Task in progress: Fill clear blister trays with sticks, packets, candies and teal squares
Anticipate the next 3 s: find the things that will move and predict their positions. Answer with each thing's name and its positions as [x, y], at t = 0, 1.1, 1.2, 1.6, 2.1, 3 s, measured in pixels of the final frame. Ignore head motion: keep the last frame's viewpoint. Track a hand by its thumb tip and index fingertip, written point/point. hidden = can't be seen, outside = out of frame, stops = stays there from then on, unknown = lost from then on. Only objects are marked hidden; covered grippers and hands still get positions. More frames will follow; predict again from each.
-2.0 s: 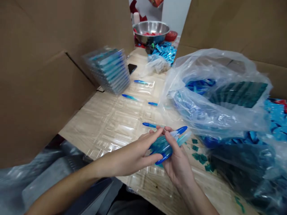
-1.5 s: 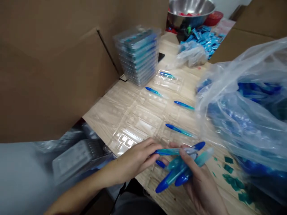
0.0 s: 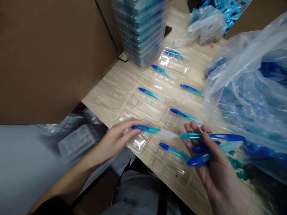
bunch of blue-teal sticks: [212, 148] [183, 157] [183, 158] [185, 159] [177, 156] [176, 143]
blue-teal stick: [152, 130] [136, 119] stops
blue-teal stick: hidden [170, 142] [164, 138] [115, 68] [131, 68] [130, 70]
left hand: [139, 128]/[145, 125] [176, 141]/[184, 118] [167, 136]/[171, 106] [109, 64]/[107, 61] [128, 64]/[126, 64] [170, 153]/[177, 138]
right hand: [201, 131]/[203, 128] [164, 146]/[156, 148] [164, 147]/[156, 149] [174, 142]/[167, 135] [172, 140]/[164, 132] [203, 132]/[178, 124]

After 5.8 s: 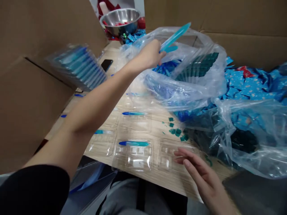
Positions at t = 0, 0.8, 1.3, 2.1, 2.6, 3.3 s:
bunch of blue-teal sticks: [174, 39] [150, 120] [157, 132] hidden hidden hidden
blue-teal stick: hidden [180, 144] [192, 145] [141, 136] [164, 162] [177, 151]
left hand: [163, 57]/[159, 65] [148, 122]/[153, 129] [148, 146]/[162, 127] [128, 143]/[126, 122] [152, 161]/[157, 156] [157, 173]/[160, 167]
right hand: [184, 161]/[178, 151] [200, 145]/[198, 138] [210, 154]/[209, 146] [156, 141]/[147, 132] [170, 173]/[164, 161] [185, 156]/[180, 151]

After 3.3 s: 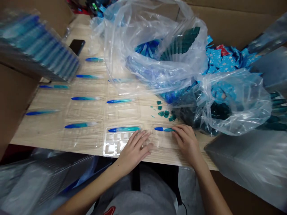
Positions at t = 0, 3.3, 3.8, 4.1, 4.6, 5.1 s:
bunch of blue foil packets: hidden hidden hidden outside [147, 95] [141, 112]
right hand: [174, 132]/[169, 128] [261, 45]/[258, 48] [270, 39]/[268, 41] outside [155, 74]/[161, 82] [129, 96]/[140, 100]

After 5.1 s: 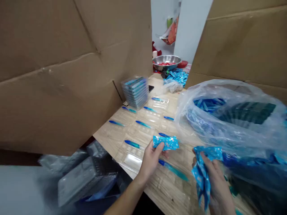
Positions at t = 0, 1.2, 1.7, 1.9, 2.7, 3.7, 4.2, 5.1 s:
bunch of blue foil packets: [204, 170] [160, 160] [164, 167] [156, 168] [156, 167] [165, 164] [171, 158] [171, 166]
blue foil packet: [165, 143] [125, 118] stops
blue foil packet: hidden [153, 145] [116, 134] [113, 135] stops
blue foil packet: hidden hidden hidden hidden hidden [161, 112] [160, 106] [160, 106]
left hand: [165, 142]/[165, 144] [143, 141]/[145, 137] [117, 130]/[118, 125] [145, 146]/[147, 142] [159, 142]/[158, 144] [160, 109]/[161, 109] [166, 119]/[166, 120] [140, 155]/[143, 151]
right hand: [197, 150]/[199, 154] [158, 142]/[163, 147] [161, 150]/[163, 154] [154, 149]/[156, 154] [153, 148]/[154, 149] [167, 137]/[165, 137] [177, 136]/[173, 140] [177, 150]/[178, 151]

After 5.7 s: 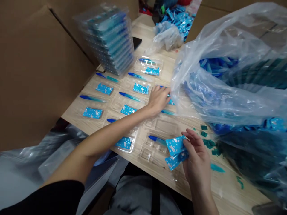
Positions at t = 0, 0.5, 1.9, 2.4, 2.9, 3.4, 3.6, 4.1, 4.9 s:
blue foil packet: hidden [167, 125] [162, 128] stops
blue foil packet: hidden [180, 156] [166, 171] stops
blue foil packet: hidden hidden hidden hidden outside [209, 191] [206, 188] [207, 191] [207, 191]
left hand: [167, 96]/[169, 94] [168, 125]/[171, 124] outside unknown
right hand: [184, 136]/[187, 131] [192, 138]/[196, 134] unknown

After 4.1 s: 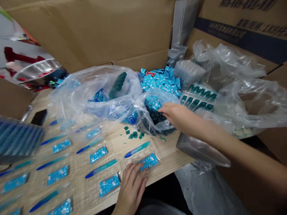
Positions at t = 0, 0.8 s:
left hand: [142, 176]/[149, 170] [129, 182]/[136, 174]
right hand: [165, 119]/[156, 117] [155, 119]/[145, 111]

